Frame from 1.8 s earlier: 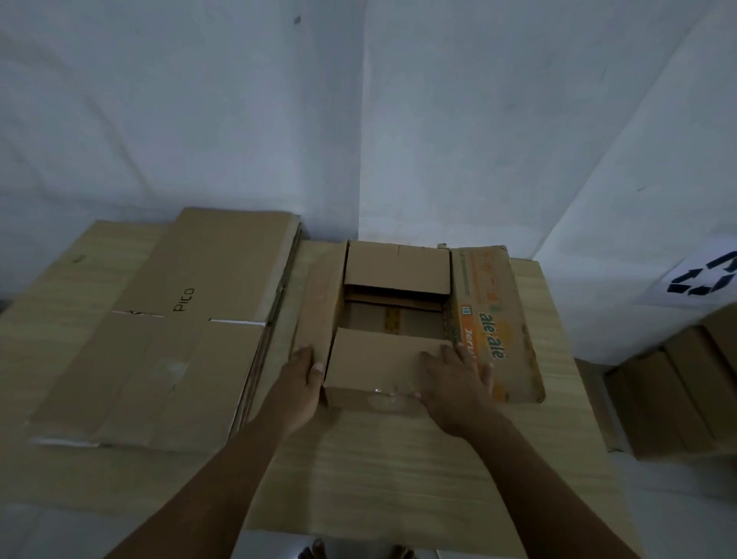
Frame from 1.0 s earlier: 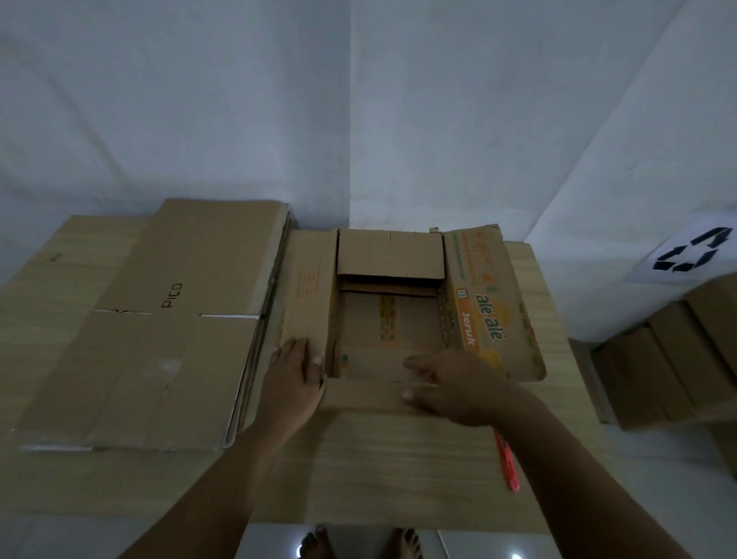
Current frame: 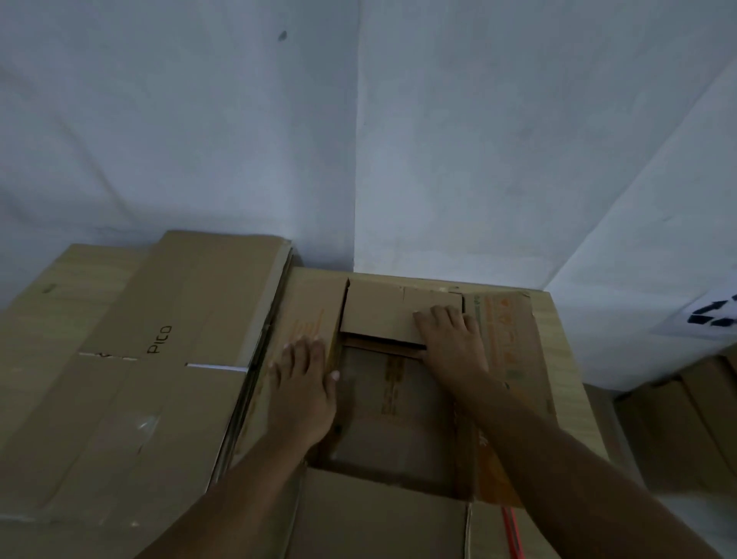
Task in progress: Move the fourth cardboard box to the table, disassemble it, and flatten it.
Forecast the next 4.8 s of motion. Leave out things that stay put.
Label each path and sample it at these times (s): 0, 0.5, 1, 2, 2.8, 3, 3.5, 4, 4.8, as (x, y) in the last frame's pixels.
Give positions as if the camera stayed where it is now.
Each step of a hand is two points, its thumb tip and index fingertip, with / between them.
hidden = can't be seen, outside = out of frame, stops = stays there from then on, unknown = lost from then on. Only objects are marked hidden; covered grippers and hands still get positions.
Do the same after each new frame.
cardboard box with orange ale-ale print inside: (397, 398) (398, 401) (397, 401) (379, 424) (358, 403) (382, 395) (375, 397) (355, 400) (381, 400)
left hand: (333, 366)/(313, 332) (328, 381)/(315, 350) (329, 377)/(313, 353) (179, 473)/(188, 448) (325, 422)/(322, 381) (345, 416)/(342, 374) (353, 417)/(302, 349) (219, 382)/(247, 382) (370, 441)/(377, 404)
right hand: (419, 346)/(421, 315) (445, 290)/(446, 256) (420, 321)/(431, 286) (271, 456)/(256, 408) (432, 416)/(542, 391) (452, 425)/(530, 401) (382, 422)/(415, 367) (399, 418)/(409, 388) (400, 369)/(399, 333)

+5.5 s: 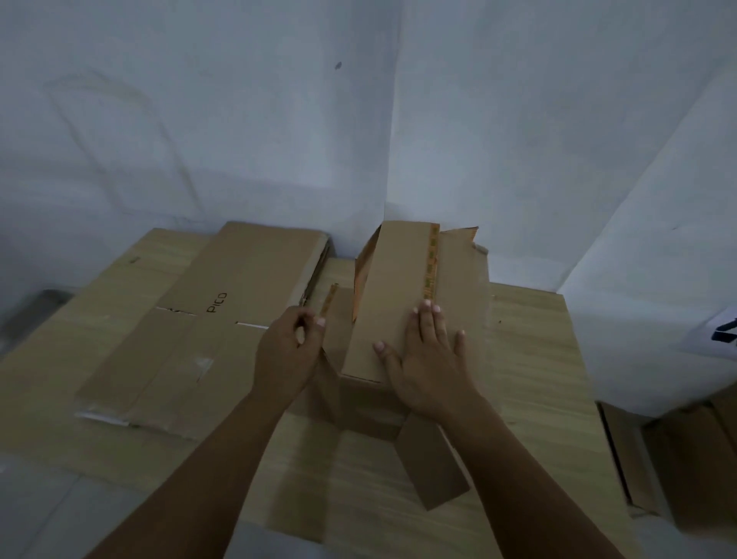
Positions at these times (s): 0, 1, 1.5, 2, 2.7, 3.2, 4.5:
cardboard box with orange ale-ale print inside: (403, 334) (380, 317) (383, 303) (369, 289) (367, 310) (369, 352) (350, 390)
left hand: (320, 317)/(317, 319) (386, 281)/(369, 253) (379, 215)/(365, 210) (376, 356)/(368, 315) (306, 293)/(297, 296) (316, 325)/(301, 310) (285, 379)/(278, 349)
right hand: (378, 340)/(417, 304) (362, 331)/(397, 297) (367, 336)/(397, 319) (381, 311)/(406, 275) (414, 360)/(417, 335) (411, 369)/(432, 358) (429, 400)/(451, 366)

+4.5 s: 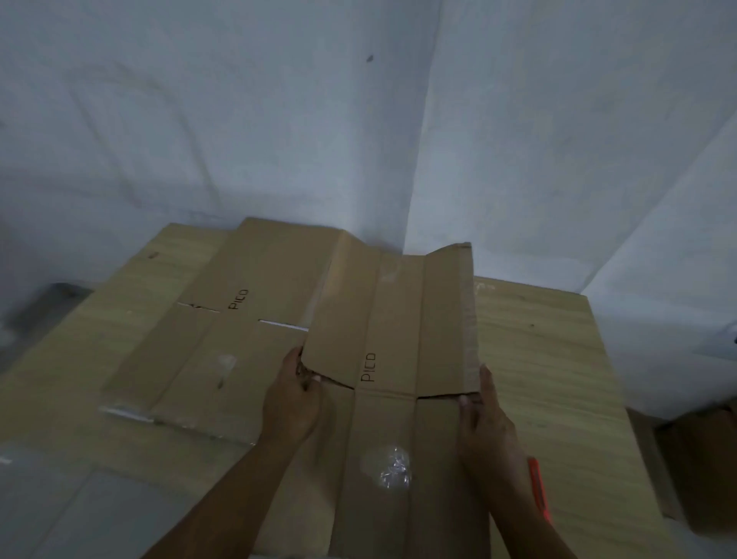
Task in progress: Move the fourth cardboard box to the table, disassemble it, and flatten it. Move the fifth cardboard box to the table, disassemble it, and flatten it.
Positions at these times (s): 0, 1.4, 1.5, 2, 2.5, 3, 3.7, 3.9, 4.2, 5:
cardboard box with orange ale-ale print inside: (386, 392) (195, 315) (202, 310) (214, 299) (198, 300) (198, 300) hidden hidden hidden hidden
left hand: (314, 379)/(306, 348) (165, 313)/(156, 288) (173, 313)/(161, 287) (181, 304)/(170, 278) (249, 294)/(262, 275) (361, 447)/(399, 383) outside outside outside outside
right hand: (462, 402)/(484, 368) (278, 325)/(300, 307) (283, 321)/(304, 305) (292, 317)/(319, 305) (335, 334)/(369, 332) (397, 550)/outside outside outside outside outside

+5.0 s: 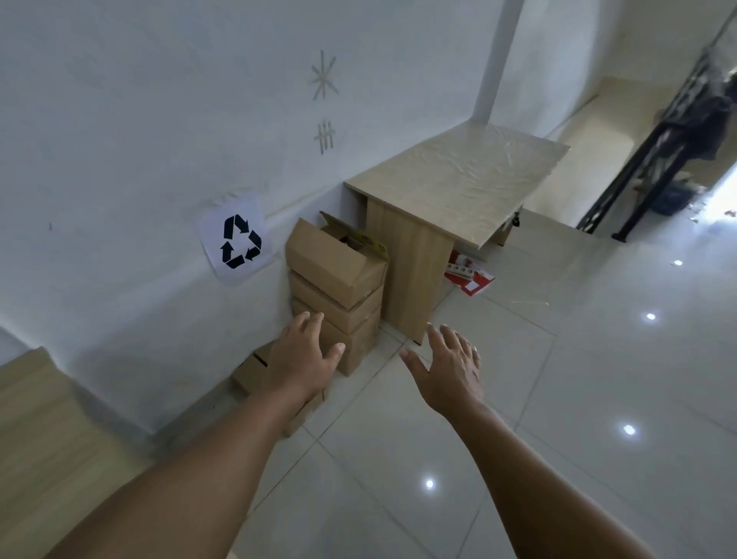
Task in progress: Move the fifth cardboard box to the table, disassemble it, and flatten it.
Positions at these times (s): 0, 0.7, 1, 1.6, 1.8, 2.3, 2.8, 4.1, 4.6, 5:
plain cardboard box with taped seam: (274, 386) (274, 386) (274, 386) (274, 386) (274, 386) (279, 377) (276, 364) (289, 371) (179, 529) outside
left hand: (341, 340)/(317, 309) (315, 280)/(288, 268) (294, 275)/(267, 267) (282, 332)/(260, 331) (282, 368)/(261, 367) (285, 401)/(265, 401) (279, 388)/(263, 394) (300, 416)/(252, 437) outside outside
right hand: (403, 346)/(429, 321) (367, 261)/(377, 246) (342, 252)/(348, 238) (316, 305)/(314, 298) (311, 340)/(310, 333) (304, 389)/(304, 370) (301, 374)/(304, 351) (344, 386)/(338, 338) (264, 551)/(264, 455) outside

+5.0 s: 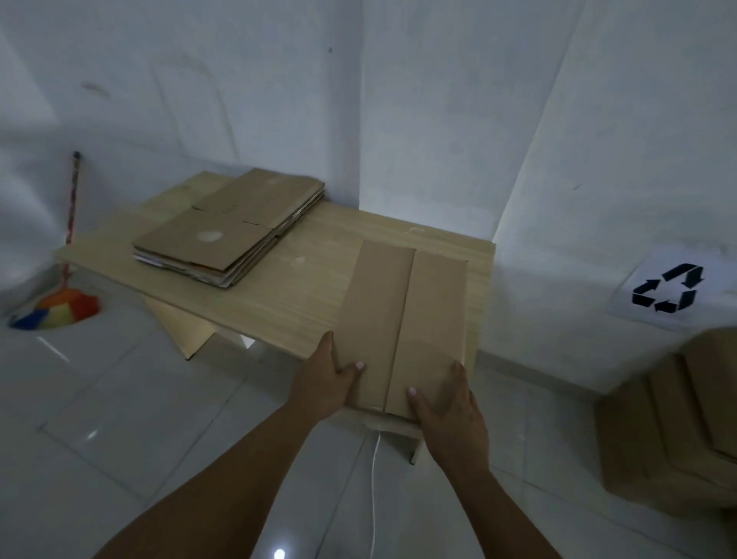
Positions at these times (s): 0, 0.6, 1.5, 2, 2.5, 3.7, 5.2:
plain cardboard box with taped seam: (402, 332) (353, 264) (348, 249) (367, 233) (360, 228) (349, 237) (355, 245)
red utility knife: (390, 342) (390, 342) (390, 342) (390, 342) (390, 342) (390, 342) (332, 284)
left hand: (365, 362)/(343, 338) (316, 271)/(296, 255) (321, 234)/(324, 241) (332, 225)/(337, 219) (316, 227)/(329, 221) (299, 237)/(309, 221) (305, 258)/(308, 258)
right hand: (414, 386)/(461, 359) (351, 284)/(391, 272) (360, 261)/(363, 275) (377, 236)/(386, 231) (350, 212)/(371, 212) (349, 258)/(377, 260) (325, 278)/(330, 285)

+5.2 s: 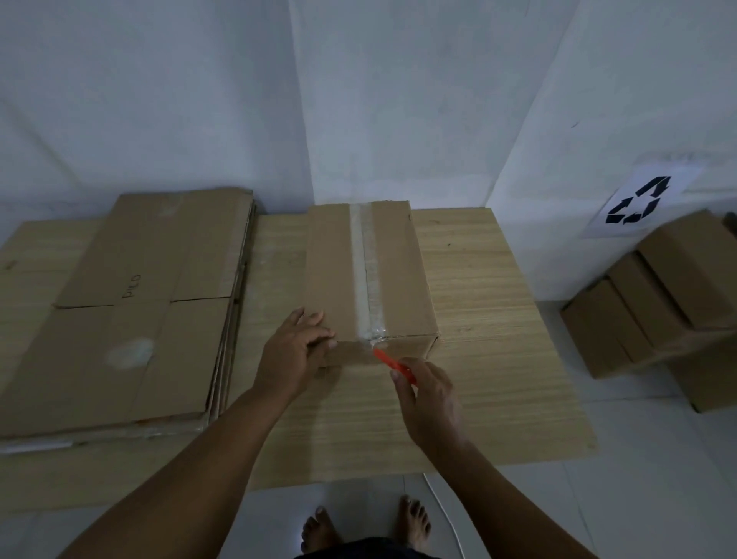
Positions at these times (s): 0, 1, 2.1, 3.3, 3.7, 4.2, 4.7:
red utility knife: (394, 365) (382, 345) (363, 217) (340, 157) (341, 177) (343, 164) (338, 161)
left hand: (334, 343)/(331, 336) (334, 324)/(322, 297) (328, 293)/(326, 287) (338, 284)/(336, 267) stops
right hand: (395, 370)/(395, 369) (383, 363)/(377, 339) (397, 265)/(392, 251) (370, 213)/(365, 209) (375, 241)/(371, 246) (373, 215)/(367, 212) (367, 213)/(364, 221)

